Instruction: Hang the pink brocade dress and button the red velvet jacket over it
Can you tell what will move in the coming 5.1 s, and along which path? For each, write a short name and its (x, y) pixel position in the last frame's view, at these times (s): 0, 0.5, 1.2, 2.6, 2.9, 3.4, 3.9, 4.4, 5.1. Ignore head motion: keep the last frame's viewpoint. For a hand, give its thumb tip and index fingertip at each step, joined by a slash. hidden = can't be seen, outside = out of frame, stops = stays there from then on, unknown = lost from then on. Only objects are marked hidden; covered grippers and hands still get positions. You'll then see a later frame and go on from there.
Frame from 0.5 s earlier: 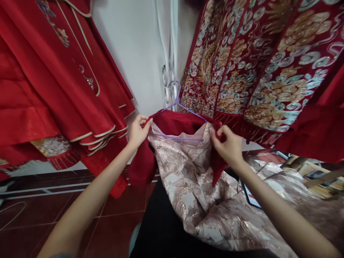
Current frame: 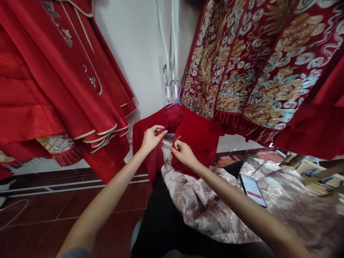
red velvet jacket: (189, 136) (189, 142) (183, 146) (184, 140) (183, 142) (181, 141) (181, 139) (181, 138) (180, 142)
left hand: (166, 131)/(165, 128) (169, 132)/(166, 129) (173, 137)/(173, 135) (173, 143)/(179, 139) (175, 139)/(184, 139) (161, 151)/(161, 148) (159, 148)/(162, 144) (163, 147)/(163, 144) (167, 174)/(160, 163)
right hand: (174, 146)/(179, 148) (185, 135)/(185, 129) (179, 134)/(176, 132) (190, 152)/(192, 145) (184, 157)/(187, 150) (170, 154)/(170, 150) (168, 147)/(165, 145) (166, 145)/(164, 144) (179, 169)/(179, 164)

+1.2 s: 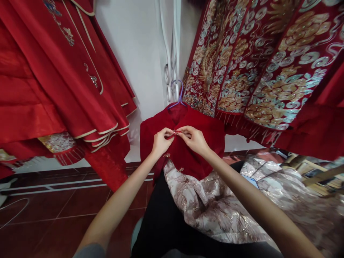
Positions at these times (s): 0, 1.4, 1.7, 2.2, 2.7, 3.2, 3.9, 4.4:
red velvet jacket: (184, 145) (185, 140) (184, 142) (182, 141) (182, 138) (182, 138) (181, 141) (182, 141)
left hand: (174, 137)/(174, 134) (173, 142)/(180, 139) (176, 139)/(185, 139) (162, 151)/(162, 148) (160, 148)/(163, 144) (164, 146)/(163, 143) (167, 173)/(161, 162) (168, 167)/(168, 163)
right hand: (180, 134)/(177, 132) (190, 152)/(193, 145) (185, 157)/(187, 150) (171, 154)/(170, 150) (169, 146)/(166, 145) (167, 145)/(165, 144) (180, 169)/(180, 164) (188, 159)/(188, 160)

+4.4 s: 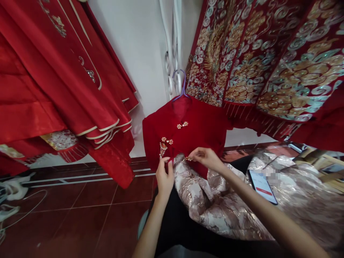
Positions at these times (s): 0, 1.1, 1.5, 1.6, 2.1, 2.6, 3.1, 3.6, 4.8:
left hand: (171, 163)/(171, 159) (176, 165)/(176, 163) (178, 164)/(174, 161) (177, 164)/(174, 161) (177, 164)/(175, 161) (178, 163)/(176, 161) (177, 164)/(176, 161) (175, 163)/(175, 160) (170, 146)/(170, 145)
right hand: (192, 155)/(192, 156) (183, 162)/(180, 161) (178, 162)/(175, 160) (178, 162)/(175, 160) (179, 161)/(174, 160) (178, 161)/(175, 160) (180, 161)/(175, 160) (180, 160)/(177, 158) (191, 163)/(188, 161)

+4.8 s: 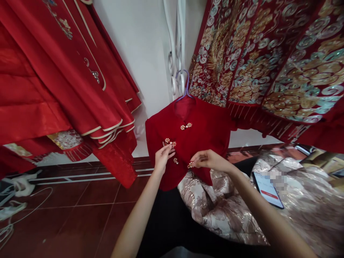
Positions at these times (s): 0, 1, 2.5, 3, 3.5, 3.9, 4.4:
pink brocade dress: (212, 199) (212, 199) (212, 199) (212, 199) (205, 181) (205, 179) (206, 183)
red velvet jacket: (188, 140) (191, 138) (187, 113) (187, 113) (221, 156) hidden hidden
left hand: (172, 146)/(172, 145) (189, 127)/(187, 125) (160, 118)/(157, 119) (160, 122)/(155, 117) (158, 116)/(158, 119) (146, 125)/(146, 127) (163, 118)/(166, 121)
right hand: (193, 164)/(191, 162) (209, 168)/(204, 166) (220, 111)/(218, 111) unknown

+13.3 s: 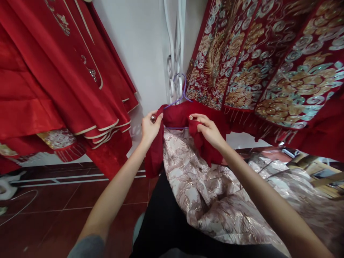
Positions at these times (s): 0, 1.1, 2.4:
red velvet jacket: (184, 120) (186, 139) (187, 140)
left hand: (165, 117)/(163, 115) (179, 130)/(179, 128) (185, 130)/(185, 131)
right hand: (197, 128)/(197, 130) (187, 128)/(181, 125) (186, 129)/(188, 120)

